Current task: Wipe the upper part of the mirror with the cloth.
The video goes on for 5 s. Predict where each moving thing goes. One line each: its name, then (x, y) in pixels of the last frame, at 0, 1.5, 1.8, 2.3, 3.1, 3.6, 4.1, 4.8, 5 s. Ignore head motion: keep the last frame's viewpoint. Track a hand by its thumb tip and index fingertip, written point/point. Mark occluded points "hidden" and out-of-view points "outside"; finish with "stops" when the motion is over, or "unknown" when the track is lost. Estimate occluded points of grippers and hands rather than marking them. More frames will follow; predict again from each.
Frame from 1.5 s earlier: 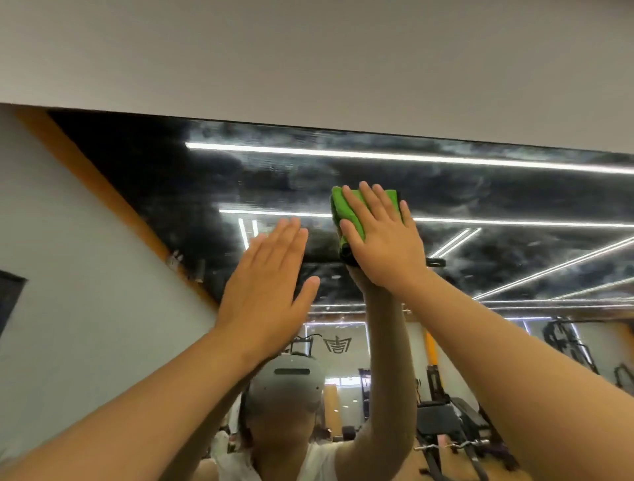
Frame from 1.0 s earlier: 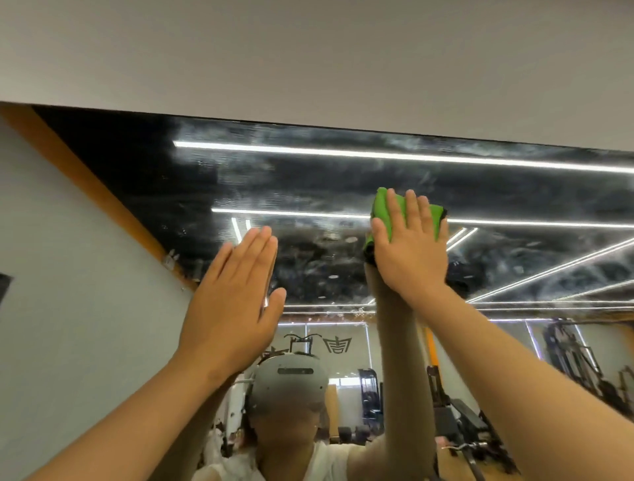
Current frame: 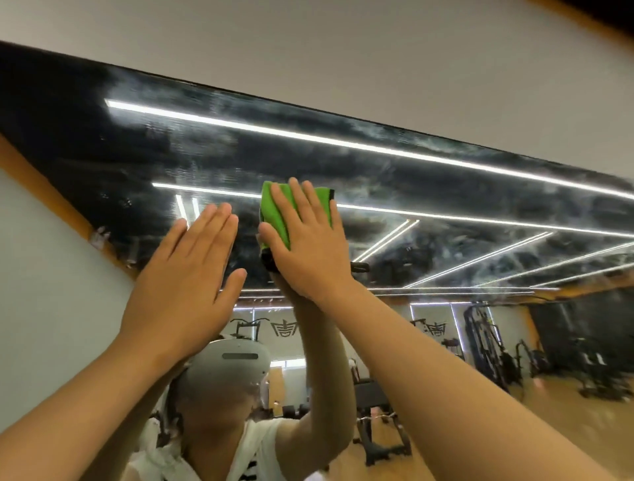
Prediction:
green cleaning cloth with black trim: (296, 218) (294, 249) (272, 241) (231, 231) (211, 188) (164, 208) (105, 220) (68, 158) (114, 181)
left hand: (243, 268)/(228, 216) (274, 246)/(259, 228) (255, 215)/(251, 222) (278, 253)/(267, 198) (245, 202)/(232, 157) (194, 230)/(196, 179) (142, 235)/(136, 183) (103, 165)/(86, 120) (154, 198)/(137, 146)
right hand: (264, 223)/(275, 182) (294, 240)/(290, 200) (274, 240)/(271, 209) (277, 253)/(272, 215) (292, 245)/(299, 215) (279, 248)/(284, 215) (274, 250)/(281, 218) (270, 253)/(280, 219) (268, 254)/(280, 220)

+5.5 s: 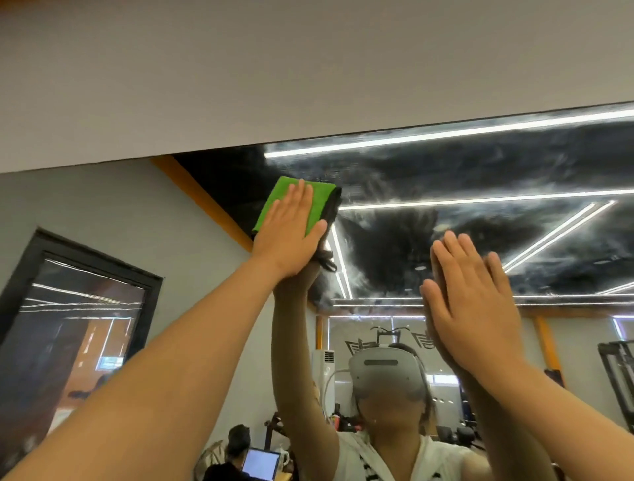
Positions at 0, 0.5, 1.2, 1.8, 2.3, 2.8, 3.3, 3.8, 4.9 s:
green cleaning cloth with black trim: (297, 213) (374, 240) (388, 215) (506, 226) (543, 204) (624, 228) (598, 170) outside outside
left hand: (321, 217)/(306, 180) (401, 264)/(400, 217) (419, 228)/(407, 182) (551, 232)/(519, 185) (580, 213)/(559, 168) outside outside/(620, 136) outside outside
right hand: (429, 278)/(437, 241) (429, 278)/(439, 240) (444, 276)/(442, 239) outside outside outside outside outside outside

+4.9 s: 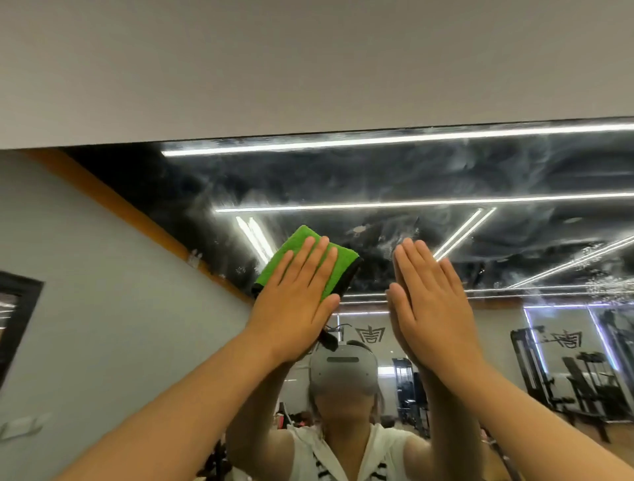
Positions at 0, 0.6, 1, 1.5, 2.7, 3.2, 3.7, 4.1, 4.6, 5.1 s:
green cleaning cloth with black trim: (306, 270) (338, 233) (351, 222) (374, 232) (414, 256) (316, 190) (393, 220) (439, 257) (446, 257) (404, 221)
left hand: (336, 289)/(330, 237) (369, 245)/(354, 200) (379, 234)/(372, 192) (404, 244)/(397, 200) (449, 269)/(438, 223) (344, 191)/(328, 160) (423, 233)/(412, 189) (477, 277)/(464, 227) (413, 286)/(395, 238) (356, 283)/(328, 231)
right hand: (393, 281)/(399, 245) (396, 281)/(401, 245) (398, 279)/(400, 246) (414, 283)/(402, 254) (469, 292)/(470, 257) (465, 294)/(467, 258) (469, 292)/(469, 255) (489, 259)/(470, 233) (435, 258)/(441, 220) (367, 218)/(388, 184)

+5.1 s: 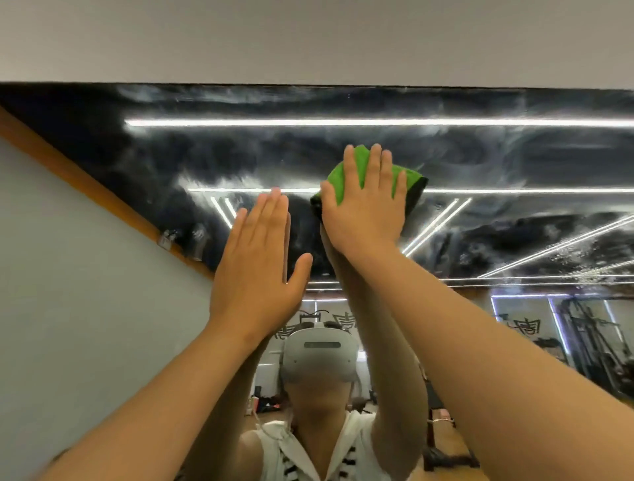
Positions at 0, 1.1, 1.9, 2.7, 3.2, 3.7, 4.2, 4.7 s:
green cleaning cloth with black trim: (369, 186) (478, 186) (395, 172) (613, 211) (502, 210) (539, 243) (631, 235) outside
left hand: (310, 250)/(281, 191) (309, 251)/(284, 194) (309, 252)/(289, 198) (451, 251)/(427, 198) (446, 256)/(418, 203) (450, 257)/(424, 206) (459, 266)/(443, 208) (612, 276)/(560, 229)
right hand: (328, 181)/(354, 144) (447, 181)/(468, 146) (356, 169)/(378, 132) (577, 210)/(585, 172) (467, 217)/(467, 175) (506, 246)/(512, 201) (593, 229)/(603, 195) outside

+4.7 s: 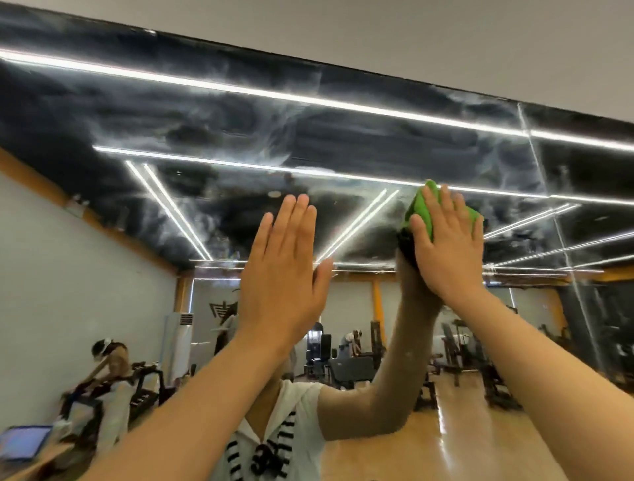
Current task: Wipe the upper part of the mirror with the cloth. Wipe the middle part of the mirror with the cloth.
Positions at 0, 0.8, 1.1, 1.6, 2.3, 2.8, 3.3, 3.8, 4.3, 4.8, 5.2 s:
green cleaning cloth with black trim: (442, 218) (375, 215) (454, 235) (442, 223) (446, 212) (476, 216) (514, 220) (489, 219) (505, 225) (543, 233) (523, 224)
left hand: (327, 254)/(302, 205) (322, 257)/(301, 202) (322, 259)/(302, 203) (329, 257)/(316, 199) (385, 270)/(351, 222) stops
right hand: (417, 216)/(430, 185) (353, 215)/(350, 179) (434, 228)/(445, 197) (415, 215)/(426, 184) (421, 208)/(432, 176) (448, 206)/(463, 178) (494, 218)/(495, 185) (467, 225)/(461, 186) (483, 229)/(486, 189) (518, 224)/(533, 197) (503, 225)/(503, 191)

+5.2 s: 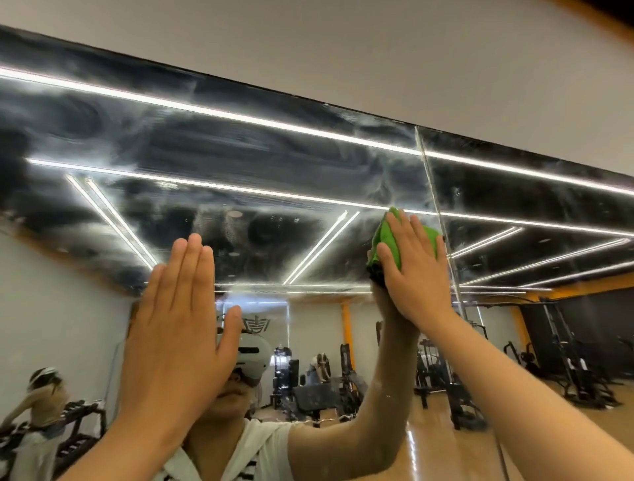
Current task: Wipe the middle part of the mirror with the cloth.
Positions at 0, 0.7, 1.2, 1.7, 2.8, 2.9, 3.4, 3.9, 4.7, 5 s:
green cleaning cloth with black trim: (404, 245) (443, 258) (441, 279) (428, 266) (209, 229) (280, 229) (149, 222) (337, 230) (188, 230) (306, 238)
left hand: (236, 300)/(199, 243) (236, 301)/(199, 241) (237, 300)/(195, 241) (238, 298)/(199, 239) (71, 311)/(45, 243) (69, 314)/(44, 244) (68, 314)/(32, 243) (74, 315)/(38, 245) (74, 316)/(51, 249) (73, 318)/(52, 247)
right hand: (382, 246)/(389, 211) (427, 251)/(444, 226) (424, 274)/(441, 247) (407, 265)/(418, 233) (174, 236)/(197, 191) (248, 226)/(273, 192) (106, 228)/(131, 182) (315, 230)/(330, 197) (148, 243)/(164, 198) (277, 229)/(304, 199)

